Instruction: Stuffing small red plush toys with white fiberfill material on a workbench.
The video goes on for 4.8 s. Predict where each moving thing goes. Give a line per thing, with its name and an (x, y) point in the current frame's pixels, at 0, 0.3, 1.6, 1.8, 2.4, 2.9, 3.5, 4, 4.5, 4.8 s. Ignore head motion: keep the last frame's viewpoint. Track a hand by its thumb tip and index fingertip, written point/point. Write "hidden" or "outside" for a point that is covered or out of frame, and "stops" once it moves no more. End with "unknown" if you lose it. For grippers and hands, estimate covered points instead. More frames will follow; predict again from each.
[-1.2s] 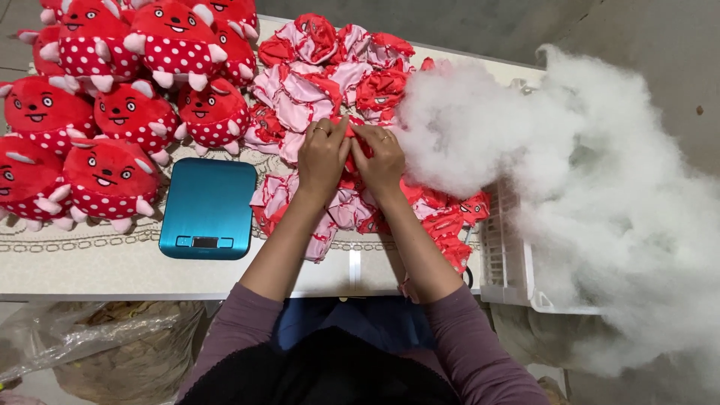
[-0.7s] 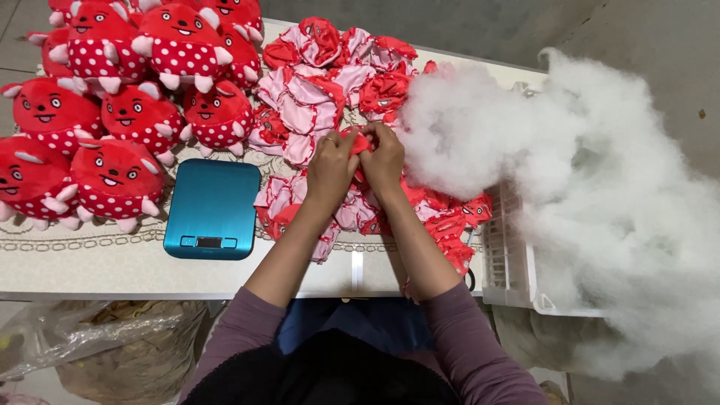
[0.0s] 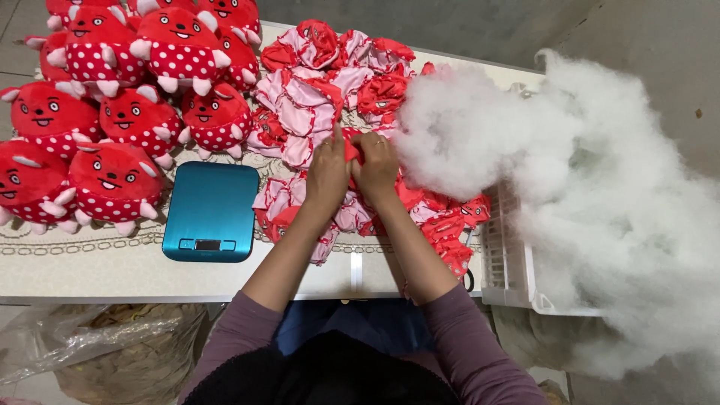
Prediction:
red polka-dot unstuffed plush shell: (352, 151) (357, 146) (346, 149) (335, 154) (339, 154) (365, 148) (336, 150) stops
small tuft of white fiberfill: hidden hidden hidden hidden hidden (396, 146) (394, 151) (387, 154) (370, 148) (364, 148)
left hand: (351, 160)/(338, 126) (364, 163)/(361, 134) (351, 154)/(346, 126) (336, 155)/(331, 134) (331, 171)/(330, 158) (347, 150)/(348, 124) (390, 164)/(401, 138) (375, 149)/(385, 127) (360, 139)/(364, 133) (355, 137)/(362, 121)
right hand: (356, 154)/(353, 143) (365, 135)/(367, 141) (354, 149)/(347, 138) (338, 163)/(333, 145) (340, 169)/(332, 161) (407, 159)/(401, 131) (387, 159)/(392, 141) (392, 171)/(393, 130) (409, 153)/(406, 138) (375, 159)/(394, 137)

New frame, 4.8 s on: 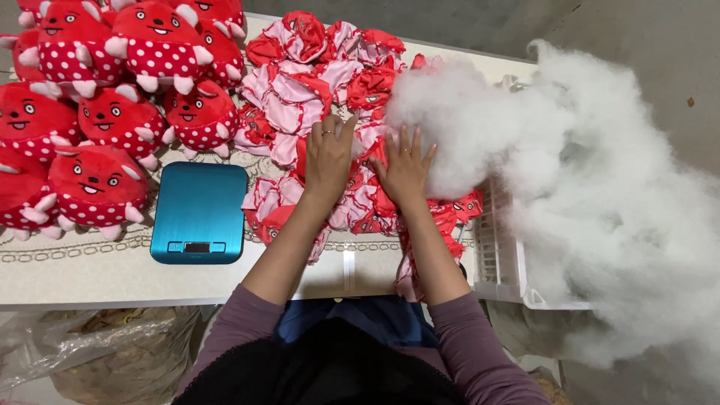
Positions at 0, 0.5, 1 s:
left hand: (346, 135)/(353, 118) (333, 156)/(346, 111) (325, 144)/(335, 133)
right hand: (368, 157)/(387, 134) (341, 146)/(346, 111) (367, 125)/(370, 117)

